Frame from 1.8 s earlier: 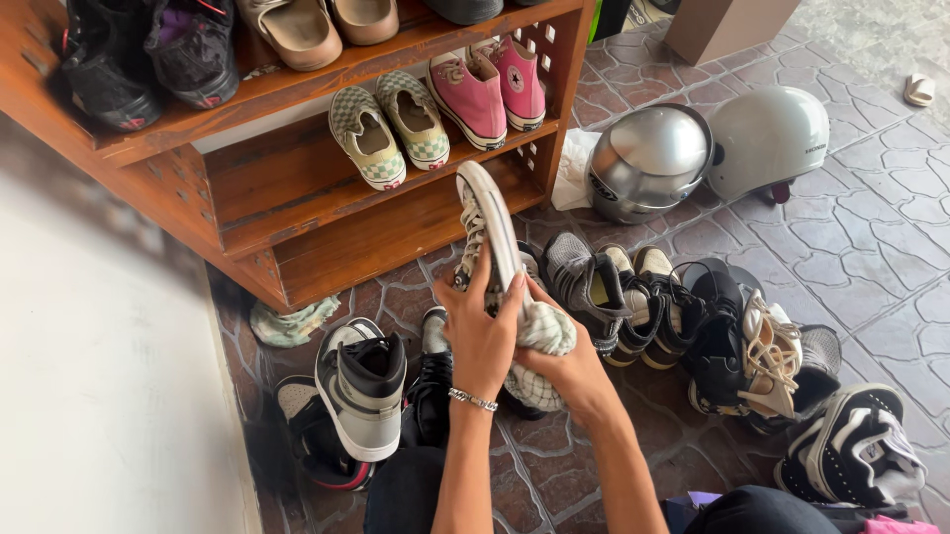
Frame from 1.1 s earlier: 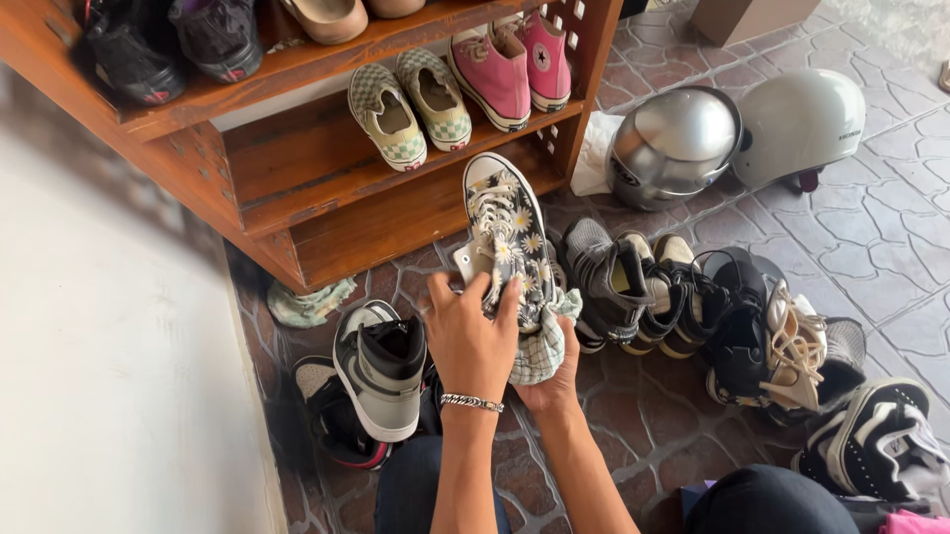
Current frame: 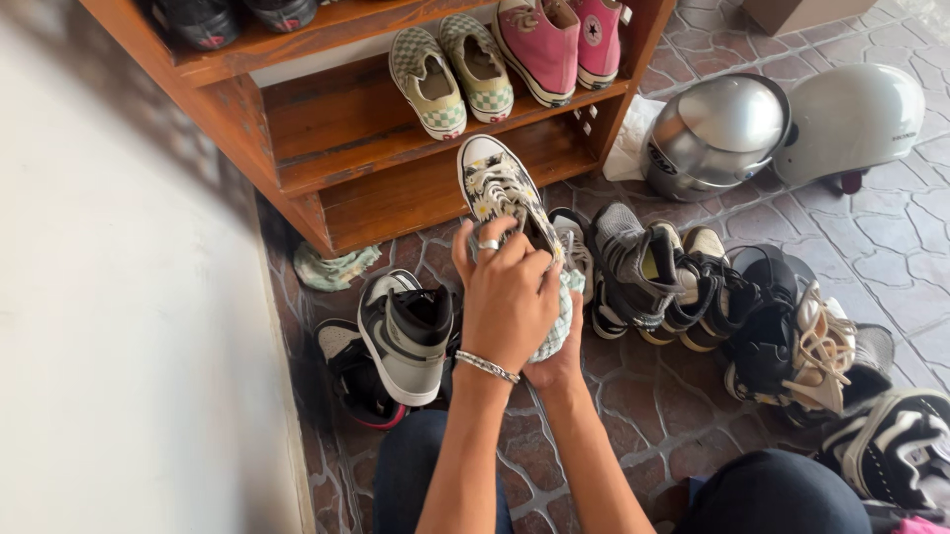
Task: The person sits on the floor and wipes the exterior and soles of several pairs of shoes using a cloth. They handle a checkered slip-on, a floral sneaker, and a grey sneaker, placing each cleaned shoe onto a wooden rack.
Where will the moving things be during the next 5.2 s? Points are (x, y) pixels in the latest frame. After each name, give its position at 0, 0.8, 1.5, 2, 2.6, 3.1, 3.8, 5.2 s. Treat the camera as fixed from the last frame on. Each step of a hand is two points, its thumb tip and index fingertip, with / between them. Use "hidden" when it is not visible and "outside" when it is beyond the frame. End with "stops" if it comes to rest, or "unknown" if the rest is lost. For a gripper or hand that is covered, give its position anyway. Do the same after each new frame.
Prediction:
black daisy-print sneaker: (509, 215) (579, 290) (579, 308) (571, 280) (535, 247) (531, 234) (459, 240) (387, 125)
white and green checked cloth: (558, 314) (743, 237) (605, 231) (563, 264) (525, 294) (549, 279) (519, 330) (440, 191)
left hand: (558, 264)/(547, 269) (580, 239)/(562, 254) (571, 233)/(574, 264) (533, 234)/(544, 261) (485, 237)/(502, 243) (491, 218)/(489, 245) (481, 195)/(469, 223) (404, 155)/(389, 130)
right hand: (576, 288)/(530, 271) (766, 224)/(747, 215) (602, 255)/(600, 243) (596, 288)/(572, 267) (531, 274)/(509, 263) (560, 259)/(542, 247) (515, 259)/(498, 285) (430, 173)/(416, 175)

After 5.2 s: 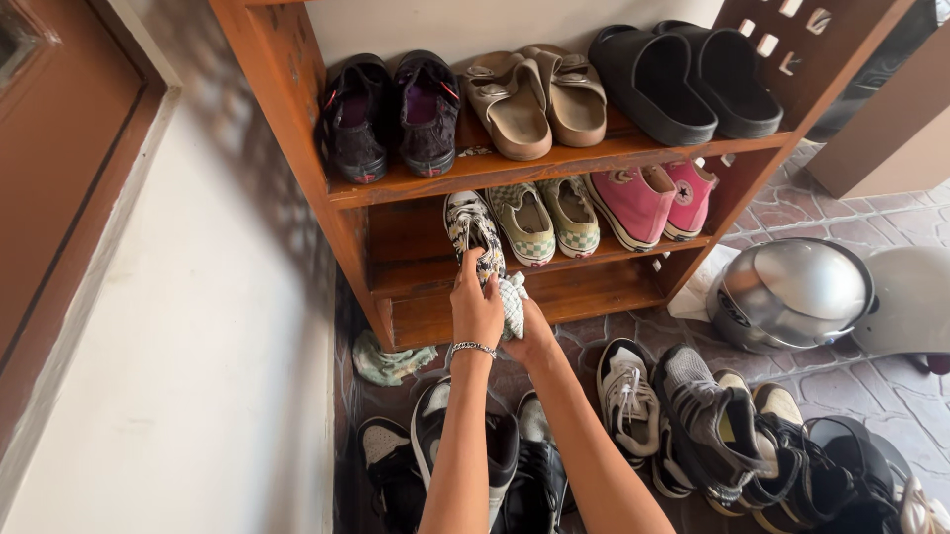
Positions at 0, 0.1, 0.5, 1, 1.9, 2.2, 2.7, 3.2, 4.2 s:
white and green checked cloth: (512, 304) (509, 301) (497, 289) (506, 301) (525, 322) (612, 373) (705, 520) (715, 488) (784, 492)
grey knit striped sneaker: (707, 420) (707, 420) (707, 420) (707, 420) (707, 420) (707, 420) (707, 420) (714, 421) (713, 487)
left hand: (492, 275)/(482, 250) (488, 269)/(479, 244) (486, 257)/(470, 237) (499, 262)/(451, 215) (527, 302)/(481, 255) (606, 359)/(579, 314) (696, 484)/(674, 460) (703, 466)/(666, 453) (683, 530)/(684, 496)
right hand: (505, 285)/(490, 284) (502, 282)/(489, 278) (478, 295)/(498, 291) (468, 285)/(492, 270) (511, 305)/(535, 290) (602, 367)/(621, 350) (700, 475)/(732, 454) (718, 489)/(732, 489) (783, 500)/(772, 477)

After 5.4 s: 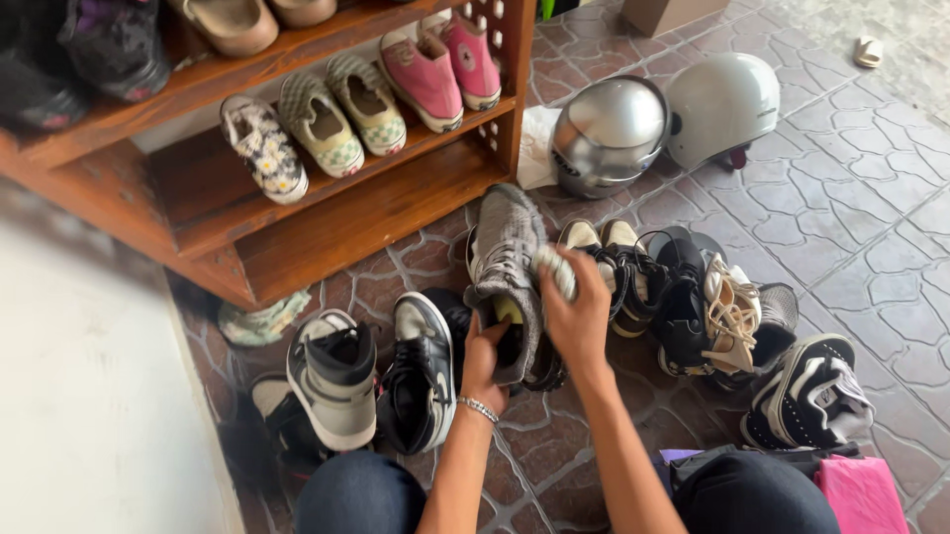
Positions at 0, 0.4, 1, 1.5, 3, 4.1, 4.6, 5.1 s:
white and green checked cloth: (555, 271) (509, 256) (542, 189) (511, 214) (508, 217) (524, 247) (573, 190) (563, 150)
grey knit striped sneaker: (509, 282) (504, 290) (507, 283) (513, 282) (496, 272) (505, 270) (496, 258) (510, 245)
left hand: (506, 322)/(502, 293) (497, 316)/(509, 307) (497, 314)/(513, 304) (479, 320)/(478, 253) (476, 284)/(504, 246) (483, 288)/(510, 254) (457, 275)/(489, 224) (468, 272)/(483, 214)
right hand: (544, 268)/(554, 255) (508, 283)/(517, 256) (529, 211)/(540, 183) (520, 242)/(510, 210) (498, 222)/(510, 209) (510, 241)/(509, 222) (575, 196)/(566, 169) (546, 171)/(556, 166)

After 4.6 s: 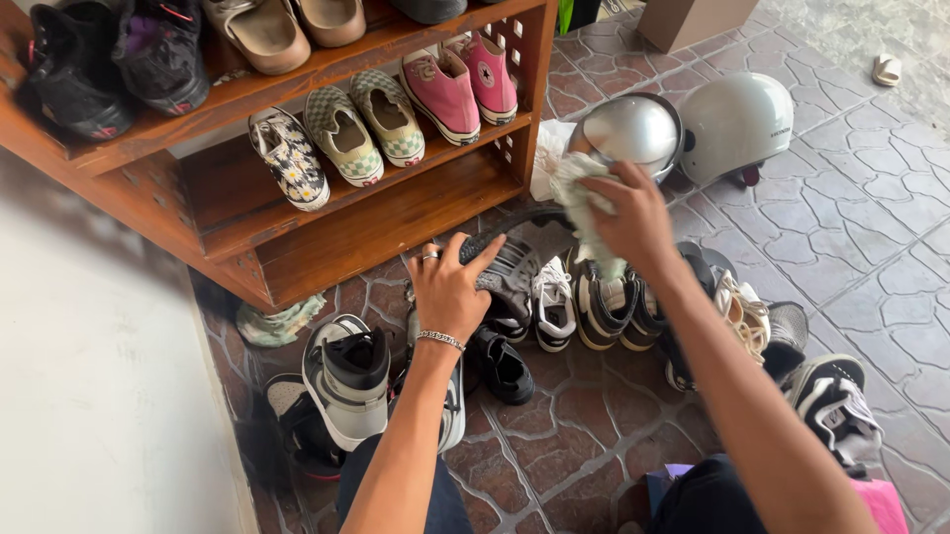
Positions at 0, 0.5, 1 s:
white and green checked cloth: (585, 205) (576, 166) (539, 199)
grey knit striped sneaker: (508, 270) (522, 258) (492, 229)
left hand: (470, 286)/(502, 237) (481, 284)/(496, 228) (469, 263)/(467, 244)
right hand: (587, 210)/(579, 184) (559, 186)/(569, 182) (531, 206)/(536, 208)

